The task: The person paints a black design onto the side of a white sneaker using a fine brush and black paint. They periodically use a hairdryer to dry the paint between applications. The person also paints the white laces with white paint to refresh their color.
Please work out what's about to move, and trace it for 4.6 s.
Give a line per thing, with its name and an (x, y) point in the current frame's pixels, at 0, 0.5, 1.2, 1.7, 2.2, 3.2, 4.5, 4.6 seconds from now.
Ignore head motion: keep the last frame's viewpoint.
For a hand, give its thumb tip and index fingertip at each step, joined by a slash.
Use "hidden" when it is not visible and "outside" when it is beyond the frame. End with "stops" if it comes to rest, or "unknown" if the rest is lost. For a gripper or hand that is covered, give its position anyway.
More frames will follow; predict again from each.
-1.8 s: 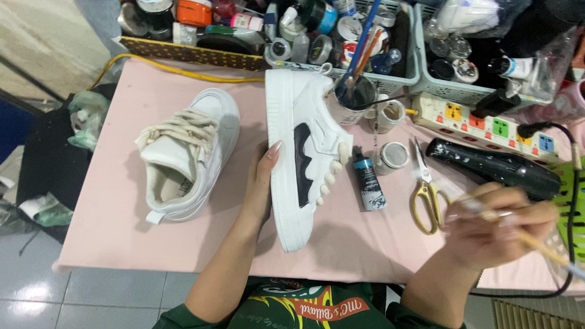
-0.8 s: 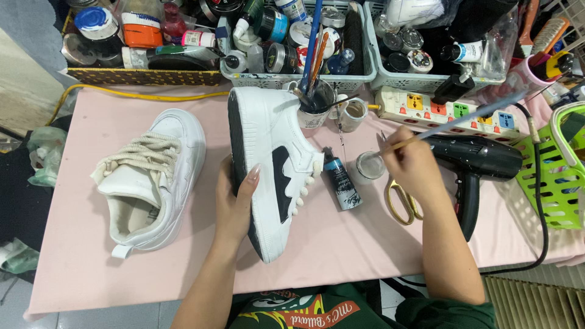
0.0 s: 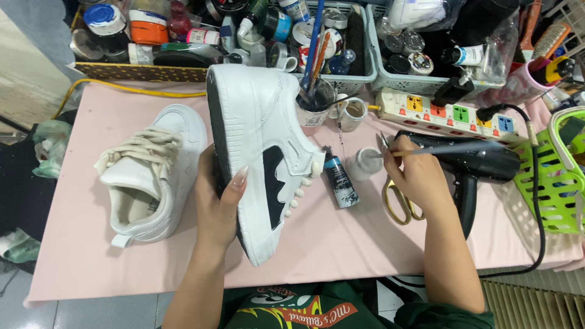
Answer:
white sneaker with black side design: (260, 159) (252, 159) (269, 161) (289, 163) (290, 166) stops
long wooden paintbrush with blue end: (430, 150) (431, 142) (473, 140) (447, 231) (436, 233) stops
left hand: (243, 174)/(227, 143) (236, 176)/(224, 143) (253, 176)/(235, 146) (286, 184)/(245, 146) stops
right hand: (385, 155)/(395, 156) (385, 151)/(393, 149) (428, 132)/(433, 134) (433, 218)/(444, 212) (411, 215)/(423, 210) stops

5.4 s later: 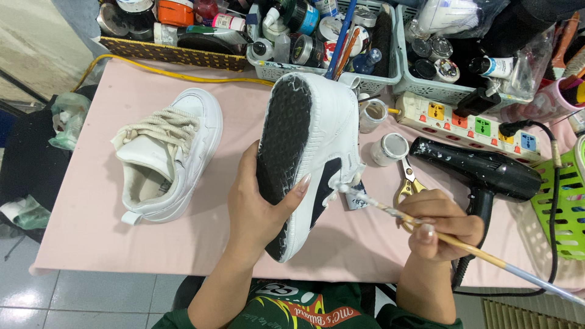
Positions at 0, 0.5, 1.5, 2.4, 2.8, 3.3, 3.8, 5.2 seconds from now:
long wooden paintbrush with blue end: (457, 243) (455, 247) (451, 253) (439, 266) (414, 269) (438, 261) (427, 261) (437, 261)
left hand: (306, 181)/(266, 140) (306, 180)/(267, 139) (302, 179)/(268, 141) (286, 177)/(269, 147) (285, 180)/(265, 147) (286, 182)/(261, 147) stops
right hand: (425, 223)/(441, 219) (418, 220)/(434, 221) (418, 229)/(432, 225) (427, 251)/(441, 240) (393, 248)/(404, 249) (420, 245)/(436, 238) (400, 239)/(403, 238) (406, 239)/(419, 236)

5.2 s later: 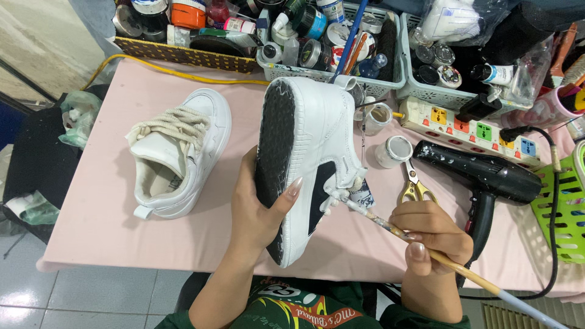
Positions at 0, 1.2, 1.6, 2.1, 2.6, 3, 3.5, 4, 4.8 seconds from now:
white sneaker with black side design: (308, 167) (304, 166) (301, 168) (296, 167) (290, 167) (278, 169) stops
long wooden paintbrush with blue end: (443, 260) (466, 257) (419, 267) (405, 275) (428, 263) (411, 277) (429, 274) (421, 274) (412, 275)
left hand: (298, 183)/(268, 145) (291, 179)/(269, 145) (278, 174)/(273, 151) (274, 173)/(269, 151) (268, 174)/(263, 151) (248, 164)/(268, 153) (249, 165)/(266, 155) (256, 167)/(262, 154) (255, 164)/(266, 153)
right hand: (413, 237)/(426, 235) (460, 241)/(469, 235) (418, 266)/(435, 256) (387, 258)/(400, 250) (409, 237)/(417, 230) (391, 249)/(394, 249) (363, 231)/(379, 238) (381, 238)/(391, 237) (365, 240)/(375, 239)

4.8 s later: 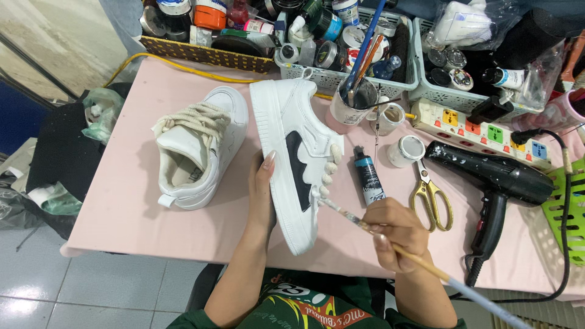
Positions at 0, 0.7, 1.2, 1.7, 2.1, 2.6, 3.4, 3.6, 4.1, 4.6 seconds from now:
white sneaker with black side design: (293, 162) (291, 164) (294, 165) (293, 165) (298, 163) (306, 158) (312, 161) stops
long wooden paintbrush with blue end: (422, 263) (447, 248) (444, 216) (443, 220) (448, 237) (447, 243) (447, 242) (452, 238) (468, 226) (455, 232)
left hand: (269, 157)/(278, 148) (260, 150)/(297, 138) (267, 155)/(295, 148) (267, 156)/(293, 145) (271, 159)/(282, 152) (301, 169)/(272, 144) (309, 172)/(273, 144) stops
right hand: (375, 230)/(386, 229) (414, 226)/(419, 227) (378, 201)/(388, 201) (399, 200)/(406, 202) (391, 198)/(393, 209) (442, 224)/(452, 222) (409, 213)/(421, 213) (412, 210)/(423, 211) (438, 206)/(449, 204) (412, 205)/(422, 206)

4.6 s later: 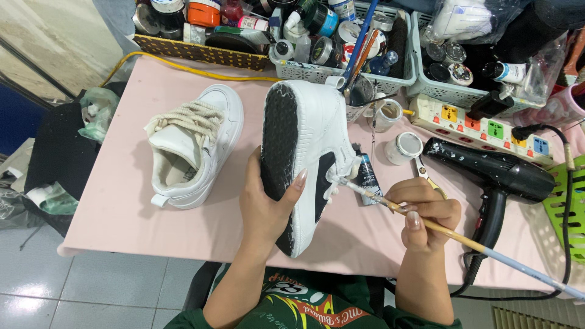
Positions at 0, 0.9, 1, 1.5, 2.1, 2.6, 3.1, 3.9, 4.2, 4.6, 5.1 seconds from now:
long wooden paintbrush with blue end: (452, 235) (468, 212) (487, 204) (486, 227) (466, 238) (468, 247) (428, 263) (463, 231) (435, 255) (431, 261) (502, 253)
left hand: (304, 175)/(270, 146) (302, 175)/(268, 147) (297, 173)/(269, 147) (281, 169)/(280, 152) (287, 170)/(283, 153) (288, 170)/(284, 154) (279, 163)/(287, 153) (295, 170)/(279, 149) (296, 170)/(279, 150) (294, 170)/(277, 148) (290, 169)/(273, 149)
right hand: (409, 207)/(420, 207) (434, 206)/(435, 200) (468, 193)/(475, 189) (502, 225)/(474, 215) (435, 231)/(421, 208) (422, 225)/(415, 205) (394, 244)/(395, 224) (427, 203)/(419, 190) (402, 231)/(402, 215) (381, 230)/(387, 218) (461, 223)/(472, 211)

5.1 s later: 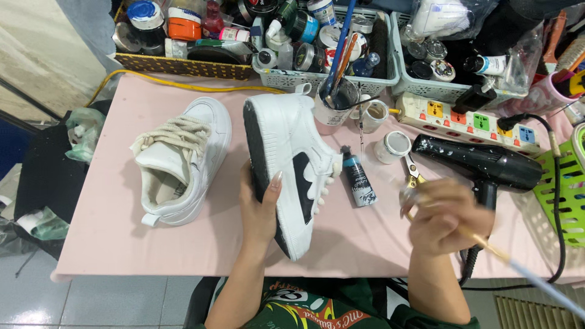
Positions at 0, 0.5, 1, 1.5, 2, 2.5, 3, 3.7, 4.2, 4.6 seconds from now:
white sneaker with black side design: (289, 170) (284, 171) (286, 171) (287, 168) (277, 165) (262, 155) (262, 167) stops
long wooden paintbrush with blue end: (489, 248) (426, 155) (388, 130) (383, 142) stops
thin paintbrush with clear handle: (361, 122) (361, 122) (361, 122) (361, 122) (365, 122) (482, 173) (418, 239) (361, 232) (359, 232) (365, 231)
left hand: (279, 177)/(261, 157) (272, 177)/(262, 159) (275, 177)/(262, 159) (280, 178)/(261, 159) (273, 179)/(254, 162) (278, 185)/(250, 171) (292, 201)/(251, 185) (293, 201)/(254, 186) stops
right hand: (449, 221)/(458, 208) (416, 137)/(418, 123) (394, 129)/(383, 109) (376, 133)/(377, 124) (365, 133)/(370, 135) (471, 183)/(478, 180) (436, 253)/(423, 236) (367, 234)/(378, 231) (362, 231)/(374, 229) (367, 231)/(379, 228)

